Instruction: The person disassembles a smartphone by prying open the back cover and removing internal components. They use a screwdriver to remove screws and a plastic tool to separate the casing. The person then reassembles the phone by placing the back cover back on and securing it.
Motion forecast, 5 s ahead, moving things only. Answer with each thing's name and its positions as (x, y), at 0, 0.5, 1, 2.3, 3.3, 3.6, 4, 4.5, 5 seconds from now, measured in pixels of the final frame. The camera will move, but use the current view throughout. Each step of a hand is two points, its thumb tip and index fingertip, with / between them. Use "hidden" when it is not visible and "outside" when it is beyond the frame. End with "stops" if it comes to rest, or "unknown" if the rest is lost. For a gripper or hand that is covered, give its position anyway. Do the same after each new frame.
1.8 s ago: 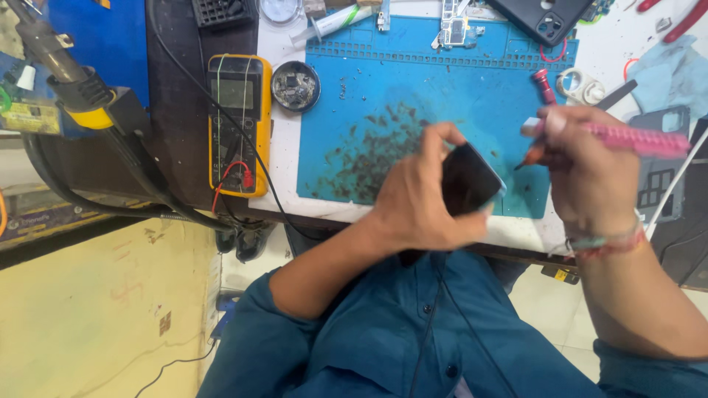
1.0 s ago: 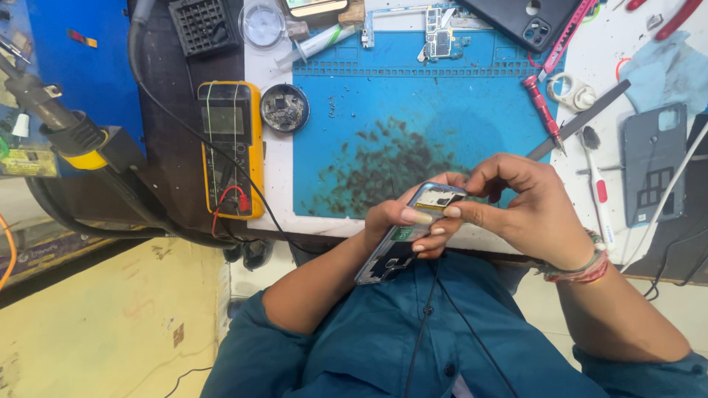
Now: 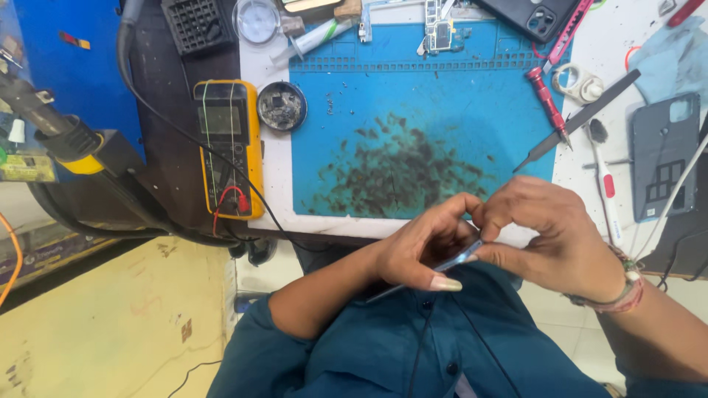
opened smartphone body with battery: (429, 271) (426, 274) (415, 265) (440, 229) (455, 223) (459, 220) (451, 227) (455, 230) (440, 236)
light blue phone mid-frame: (429, 271) (426, 274) (415, 265) (440, 229) (455, 223) (459, 220) (451, 227) (455, 230) (440, 236)
left hand: (447, 283)/(486, 224) (449, 283)/(485, 234) (451, 262)/(485, 225) (466, 226)/(518, 189) (488, 208)/(527, 181) (496, 206)/(519, 186) (490, 217)/(511, 192) (491, 217)/(512, 185) (501, 211)/(508, 178)
right hand: (476, 256)/(489, 236) (477, 265)/(490, 245) (469, 250)/(487, 237) (497, 214)/(513, 201) (505, 219)/(503, 204) (501, 220)/(497, 207) (499, 221)/(494, 209) (499, 222)/(498, 215) (510, 215)/(505, 206)

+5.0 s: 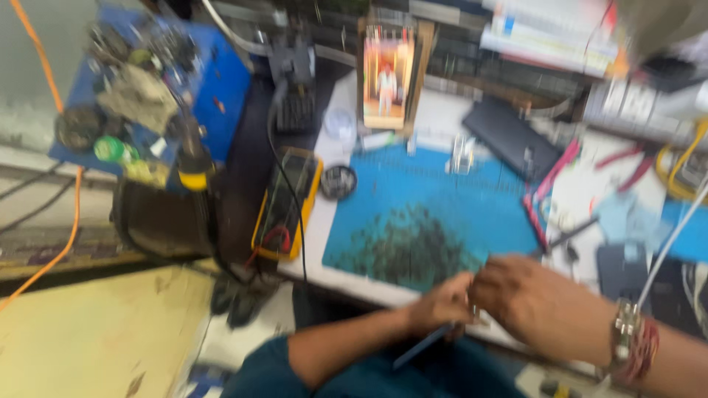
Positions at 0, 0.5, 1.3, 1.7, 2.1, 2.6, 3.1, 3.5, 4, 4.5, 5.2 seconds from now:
opened smartphone body with battery: (431, 341) (417, 348) (399, 364) (422, 313) (442, 322) (441, 319) (447, 321) (443, 326) (440, 327) (425, 331) (415, 333)
light blue phone mid-frame: (431, 341) (417, 348) (399, 364) (422, 313) (442, 322) (441, 319) (447, 321) (443, 326) (440, 327) (425, 331) (415, 333)
left hand: (480, 329)/(483, 305) (435, 297)/(457, 318) (467, 309)/(470, 316) (434, 268)/(460, 279) (436, 284)/(471, 281) (444, 335)/(456, 313) (460, 328)/(467, 307) (456, 329)/(457, 309) (451, 329)/(451, 310) (401, 298)/(439, 296) (362, 289)/(439, 302)
right hand: (494, 321)/(490, 313) (471, 328)/(465, 316) (419, 360)/(422, 345) (455, 296)/(457, 269) (463, 302)/(469, 278) (464, 316)/(481, 299) (469, 318)/(483, 309) (461, 318)/(479, 312) (456, 317)/(472, 312) (441, 332)/(450, 328) outside/(442, 381)

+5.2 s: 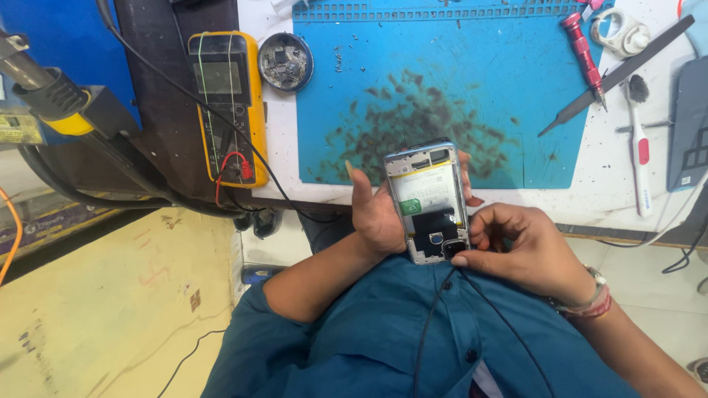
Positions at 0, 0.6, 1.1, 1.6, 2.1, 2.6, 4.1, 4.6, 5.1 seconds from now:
opened smartphone body with battery: (428, 203) (419, 166) (435, 129) (500, 146) (481, 102) (482, 105) (507, 138) (506, 146) (501, 171)
light blue phone mid-frame: (428, 203) (419, 166) (435, 129) (500, 146) (507, 108) (516, 109) hidden (517, 154) (501, 171)
left hand: (343, 172)/(457, 159) (321, 162)/(430, 112) (272, 148)/(405, 78) (476, 172)/(517, 113) (494, 160)/(471, 58) (498, 163)/(461, 66) (486, 194)/(487, 87) (495, 192)/(494, 105) (480, 196)/(515, 140)
right hand: (462, 263)/(469, 243) (474, 211)/(483, 206) (502, 154)/(492, 143) (551, 82)/(543, 54) (529, 97)/(548, 52) (538, 98)/(560, 41) (562, 101)/(550, 60) (584, 50)/(570, 70) (606, 49)/(557, 88)

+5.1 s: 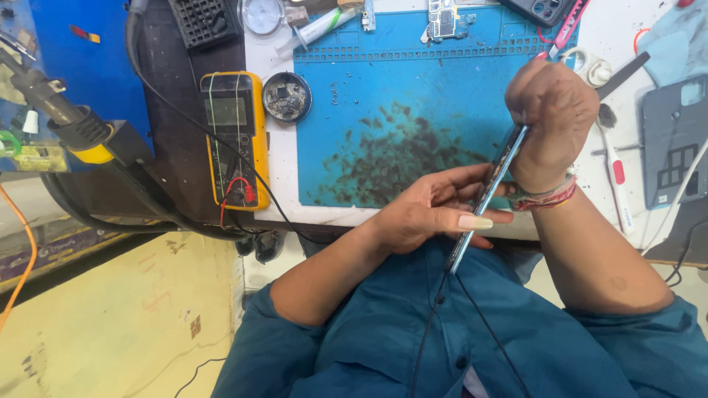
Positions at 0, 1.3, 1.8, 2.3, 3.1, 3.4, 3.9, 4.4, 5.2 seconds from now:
opened smartphone body with battery: (487, 197) (422, 141) (415, 143) (421, 152) (440, 146) (432, 141) (430, 137) (425, 138) (425, 149)
light blue phone mid-frame: (487, 197) (440, 144) (432, 145) (428, 148) (441, 146) (433, 141) (432, 137) (478, 112) (561, 47)
SIM card tray: hidden hidden hidden hidden (475, 95) (481, 76) (479, 59) stops
left hand: (467, 220)/(501, 168) (435, 151)/(401, 86) (412, 150)/(397, 80) (378, 138)/(398, 88) (386, 92)/(434, 61) (376, 93)/(423, 62) (350, 98)/(407, 56) (334, 106)/(403, 62) (330, 113)/(425, 68)
right hand: (566, 92)/(533, 122) (446, 192)/(451, 137) (434, 195)/(446, 139) (420, 201)/(444, 139) (498, 89)/(474, 82) (501, 71)/(496, 57) (418, 202)/(450, 124) (487, 155)/(501, 110) (579, 61)/(589, 45)

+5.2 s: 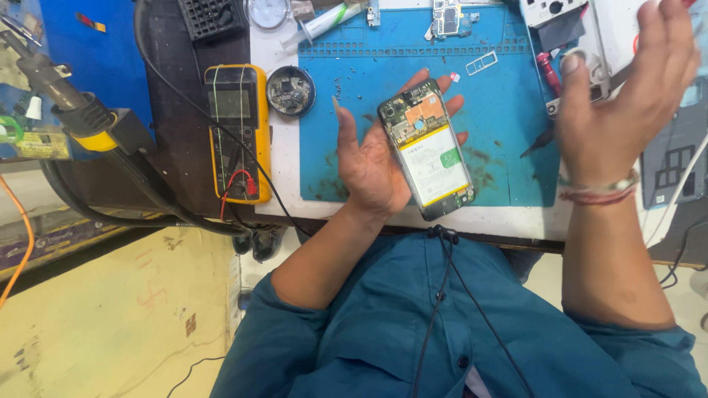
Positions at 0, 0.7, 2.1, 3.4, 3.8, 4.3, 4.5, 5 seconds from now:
opened smartphone body with battery: (426, 150) (429, 172) (447, 169) stops
left hand: (333, 112)/(427, 71) (430, 128)/(453, 122) (354, 116)/(405, 95) (349, 32)/(313, 6) (354, 27)/(321, 4) unknown
right hand: (577, 66)/(587, 52) (453, 174)/(457, 162) (497, 197)/(491, 152) (438, 244)/(435, 228) (446, 234)/(445, 214) (486, 225)/(469, 196) (498, 207)/(497, 177) (598, 136)/(557, 115)

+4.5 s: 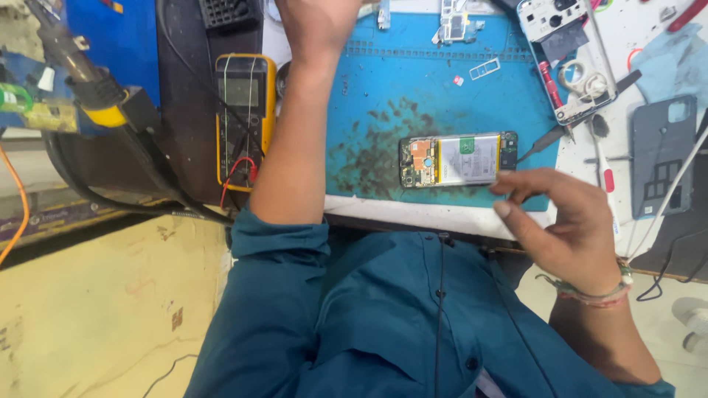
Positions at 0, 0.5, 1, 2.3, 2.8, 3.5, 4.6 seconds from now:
opened smartphone body with battery: (458, 159) (458, 159) (488, 165) (608, 203) (625, 145) (603, 148) (587, 170)
right hand: (502, 205)/(503, 175) (601, 140)/(562, 119) (496, 155)/(499, 138) (597, 224)/(612, 191) (543, 179)/(575, 154) (519, 186)/(539, 171) (516, 184)/(523, 207)

